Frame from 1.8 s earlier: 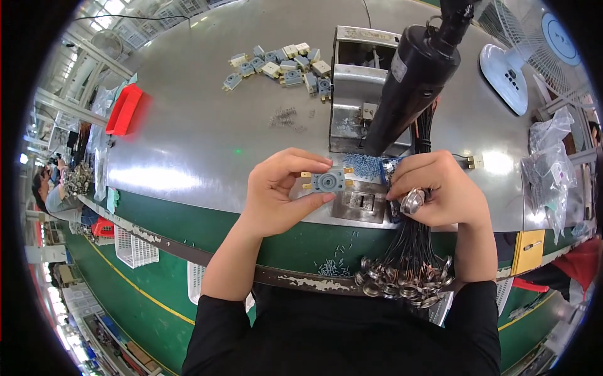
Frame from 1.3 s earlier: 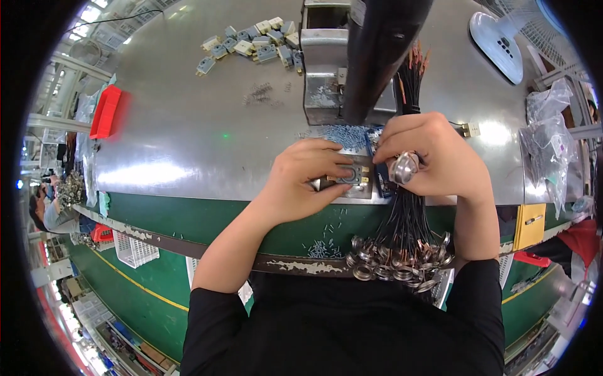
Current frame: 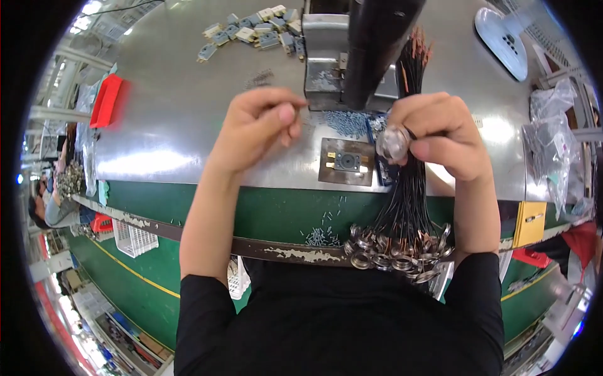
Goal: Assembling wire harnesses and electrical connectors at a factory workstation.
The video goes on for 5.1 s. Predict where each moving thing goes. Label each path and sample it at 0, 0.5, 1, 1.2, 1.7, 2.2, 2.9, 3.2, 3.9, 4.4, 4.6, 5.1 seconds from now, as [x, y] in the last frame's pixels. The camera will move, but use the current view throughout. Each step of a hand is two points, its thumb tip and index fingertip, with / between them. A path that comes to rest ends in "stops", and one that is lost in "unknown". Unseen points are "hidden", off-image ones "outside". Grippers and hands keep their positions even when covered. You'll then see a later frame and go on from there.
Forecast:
grey and cream switch body: [347, 162] [347, 162] [347, 162] [347, 162] [347, 162] [350, 166] [340, 164] [323, 171] [322, 162] [315, 161] [312, 161] [310, 159]
round metal capsule with black lead: [392, 143] [382, 128] [360, 151] [340, 155] [331, 139] [344, 157] [346, 162] [331, 170] [335, 163] [326, 163] [323, 161] [319, 158]
left hand: [295, 111]/[305, 107] [342, 167]/[345, 155] [343, 174]/[349, 154] [345, 181]/[350, 138] [339, 156]/[339, 120] [345, 172]/[350, 145] [353, 178]/[354, 153] [323, 185]/[327, 164] [318, 173]/[318, 152] [312, 170]/[313, 151] [315, 172]/[312, 152] [319, 170]/[317, 152]
right hand: [417, 159]/[400, 154] [409, 137]/[388, 145] [388, 158]/[385, 153] [373, 159]/[368, 149] [366, 146]/[360, 129] [379, 165]/[370, 154] [379, 168]/[378, 161] [362, 164]/[362, 158] [356, 154]/[348, 148] [350, 163]/[336, 158] [345, 162]/[336, 152] [346, 164]/[337, 159]

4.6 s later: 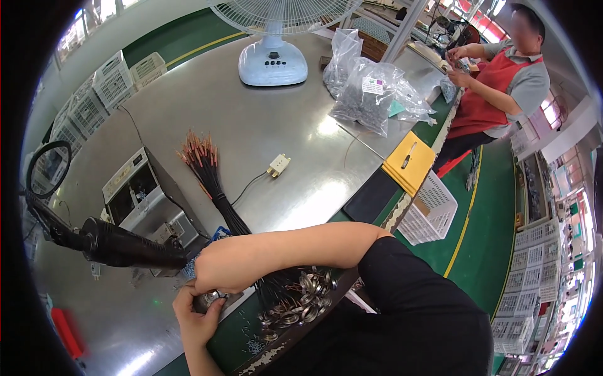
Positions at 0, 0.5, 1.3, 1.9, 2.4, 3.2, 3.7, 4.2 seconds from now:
black electric screwdriver: [128, 247] [128, 247] [128, 247] [128, 247] [128, 247] [130, 216] [126, 208] [119, 228]
left hand: [220, 302]/[205, 292] [220, 299]/[208, 290] [228, 295]/[212, 285] [231, 300]/[216, 280] [229, 297]/[219, 280] stops
right hand: [222, 287]/[213, 285] [223, 289]/[217, 289] [219, 280]/[206, 276] [224, 278]/[212, 272] [200, 246]/[178, 185] [121, 175]/[116, 170] [150, 143]/[108, 177] [94, 186]/[113, 186]

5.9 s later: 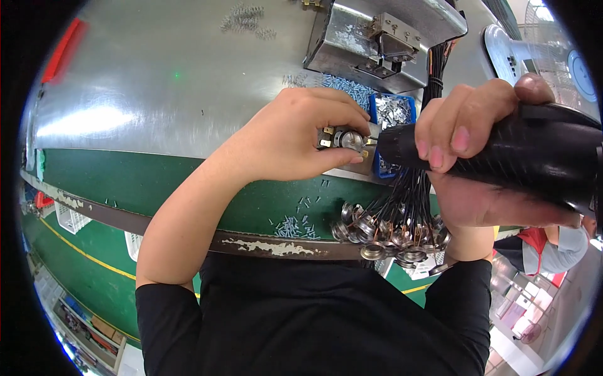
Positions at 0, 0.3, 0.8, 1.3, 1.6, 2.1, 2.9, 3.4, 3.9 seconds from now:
grey and cream switch body: [341, 140] [344, 141] [341, 141] [343, 139] [347, 136] [344, 145] [350, 142] stops
black electric screwdriver: [495, 150] [492, 151] [488, 153] [493, 150] [539, 78] [507, 26] [527, 77] [484, 99] [468, 124]

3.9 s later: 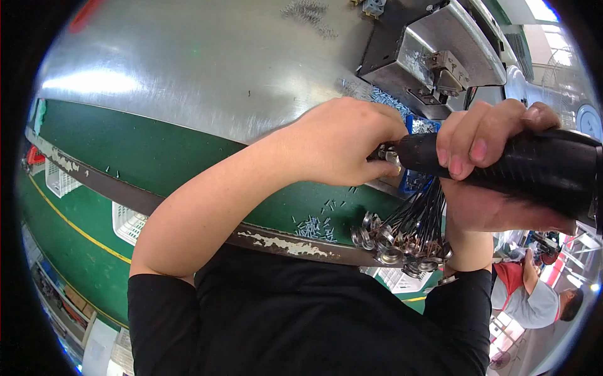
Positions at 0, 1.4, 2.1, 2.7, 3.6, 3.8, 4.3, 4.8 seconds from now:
grey and cream switch body: [384, 152] [402, 183] [470, 194] hidden hidden [485, 84] stops
round metal capsule with black lead: [392, 155] [403, 175] [459, 186] hidden hidden hidden hidden hidden
black electric screwdriver: [504, 164] [523, 89] stops
bundle of black leads with metal capsules: [420, 205] [420, 205] [420, 205] [420, 205] [437, 202] [444, 202] [451, 188] [448, 184]
left hand: [390, 173]/[391, 148] [392, 180]/[406, 165] [408, 228]/[424, 163] [380, 265]/[389, 250] [388, 275]/[408, 252] [415, 271]/[443, 236] [414, 283]/[440, 225] [404, 283]/[439, 226]
right hand: [562, 267]/[537, 95] [423, 193]/[432, 156] [446, 189]/[475, 164] [486, 80]/[484, 85] [470, 164]/[461, 180] [452, 193]/[450, 196] [479, 182]/[472, 183] [461, 201]/[461, 202]

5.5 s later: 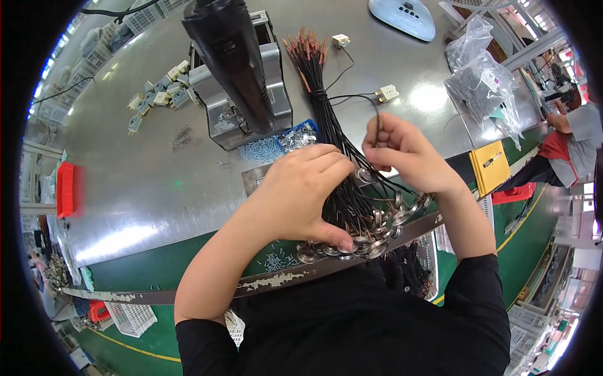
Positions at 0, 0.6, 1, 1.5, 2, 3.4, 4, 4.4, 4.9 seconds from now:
round metal capsule with black lead: [366, 176] [238, 188] [239, 219] [210, 194] [244, 186] [234, 189] [239, 189] [232, 175] [237, 181]
bundle of black leads with metal capsules: [345, 169] [296, 203] stops
left hand: [351, 246]/[346, 167] [251, 182]/[241, 164] [258, 234]/[238, 219] [223, 206]/[199, 182] [233, 190]/[261, 169] [229, 189]/[227, 182] [221, 181]/[259, 177] [243, 181]/[240, 165] [232, 180]/[258, 189]
right hand: [366, 156]/[371, 147] [298, 142]/[274, 122] [267, 183]/[251, 174] [253, 183]/[245, 175] [269, 177]/[268, 168] [255, 184]/[239, 172] [264, 178]/[242, 172] [263, 184]/[230, 167] [263, 175]/[228, 169]

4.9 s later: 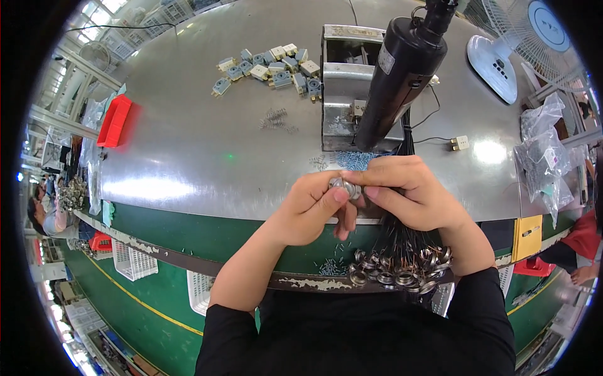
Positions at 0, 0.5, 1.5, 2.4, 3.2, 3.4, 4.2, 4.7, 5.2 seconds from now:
round metal capsule with black lead: [345, 188] [348, 198] [400, 195] [379, 184] [422, 169] [419, 168] [413, 173] [402, 174] [401, 173]
grey and cream switch body: [221, 86] [221, 86] [221, 86] [276, 160] [353, 195] stops
left hand: [342, 187]/[357, 201] [347, 194]/[356, 209] [232, 92]/[222, 81] [272, 178]/[261, 142] [347, 206]/[351, 186] [350, 209]/[357, 192] [324, 168]/[327, 159] [321, 173]/[319, 163] [325, 189]/[320, 176]
right hand: [373, 192]/[343, 175] [372, 196]/[340, 183] [399, 197]/[398, 184] [409, 185]/[407, 176] [426, 175]/[427, 162] [426, 176]/[422, 164] [423, 182]/[418, 172] [415, 182]/[412, 174] [413, 184]/[412, 176]

